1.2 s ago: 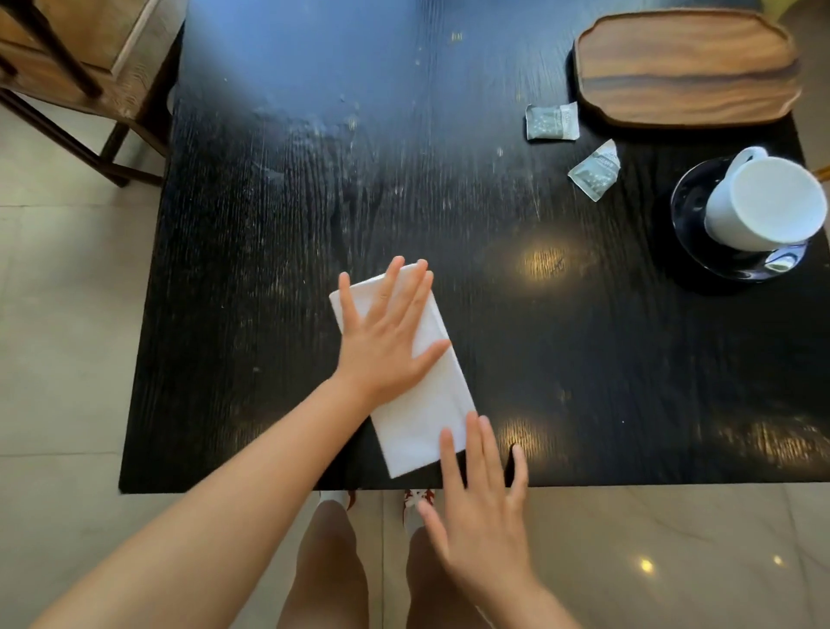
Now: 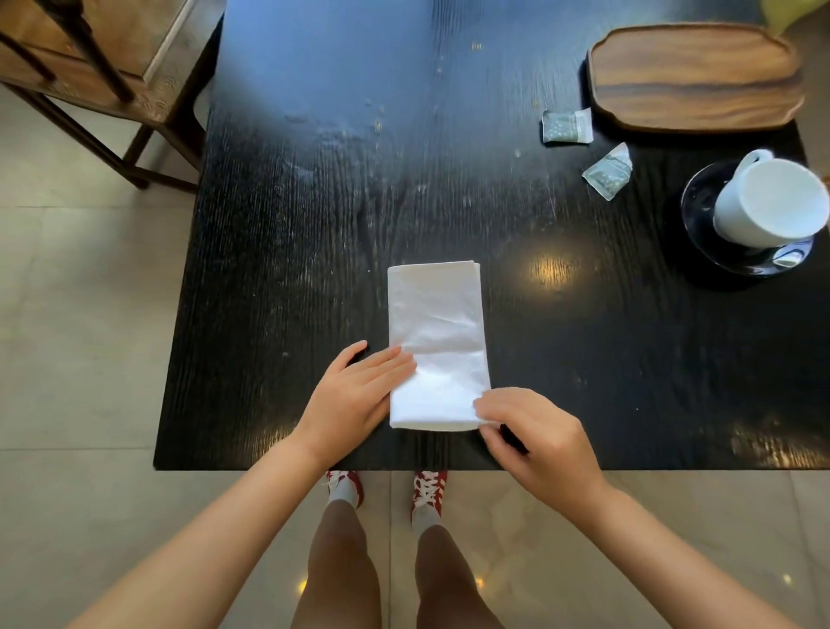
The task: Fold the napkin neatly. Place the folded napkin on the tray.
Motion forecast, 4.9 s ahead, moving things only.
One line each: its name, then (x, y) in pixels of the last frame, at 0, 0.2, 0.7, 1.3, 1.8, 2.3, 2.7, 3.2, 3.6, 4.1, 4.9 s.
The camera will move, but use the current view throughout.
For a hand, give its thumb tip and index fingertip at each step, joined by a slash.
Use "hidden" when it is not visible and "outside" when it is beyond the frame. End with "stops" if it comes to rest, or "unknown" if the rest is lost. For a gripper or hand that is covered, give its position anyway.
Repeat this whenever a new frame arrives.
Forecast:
white cloth napkin: (438, 346) (438, 351) (438, 311) (436, 301) (437, 302) (441, 368) (441, 371) (462, 335) (533, 216) (663, 108) outside
left hand: (402, 390)/(410, 365) (400, 390)/(408, 365) (394, 326)/(397, 324) (423, 311)/(417, 261) (425, 308)/(416, 262) (401, 375)/(376, 336) (402, 358)/(409, 362) (416, 303)/(426, 304) (444, 177)/(464, 168) (554, 82)/(585, 63) outside
right hand: (483, 422)/(478, 405) (479, 432)/(473, 382) (475, 327)/(480, 334) (467, 303)/(463, 253) (445, 305)/(443, 258) (452, 374)/(454, 323) (455, 370)/(452, 319) (500, 337)/(490, 335) (599, 219)/(586, 209) (743, 115)/(726, 111) outside

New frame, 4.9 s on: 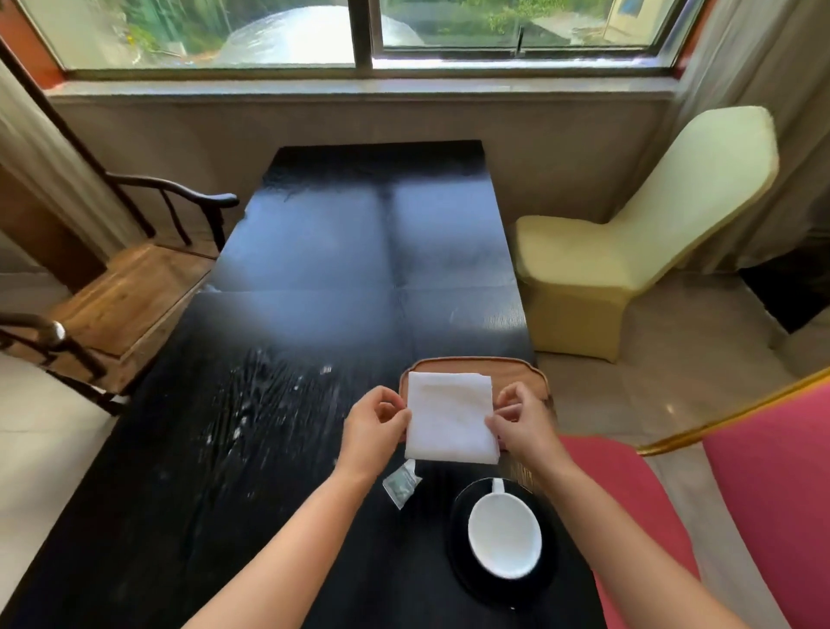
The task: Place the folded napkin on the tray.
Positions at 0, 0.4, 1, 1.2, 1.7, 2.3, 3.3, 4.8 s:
white cloth napkin: (451, 416) (447, 392) stops
grey-green tea packet: (373, 437) (373, 437) (373, 437) (373, 437) (373, 437) (366, 444) (397, 474) (514, 396)
grey-green tea packet: (402, 484) (402, 484) (402, 484) (402, 484) (402, 484) (395, 466) (399, 477) (513, 398)
left hand: (404, 415)/(404, 414) (415, 398)/(421, 386) (443, 415)/(438, 374) (443, 414)/(434, 373) (383, 423)/(385, 399) (363, 454)/(360, 441) (390, 475)/(399, 464) (518, 438)/(519, 398)
right hand: (490, 419)/(496, 408) (473, 393)/(469, 388) (472, 403)/(465, 372) (468, 401)/(464, 372) (413, 440)/(416, 430) (396, 464)/(395, 455) (404, 453)/(403, 454) (525, 398)/(524, 400)

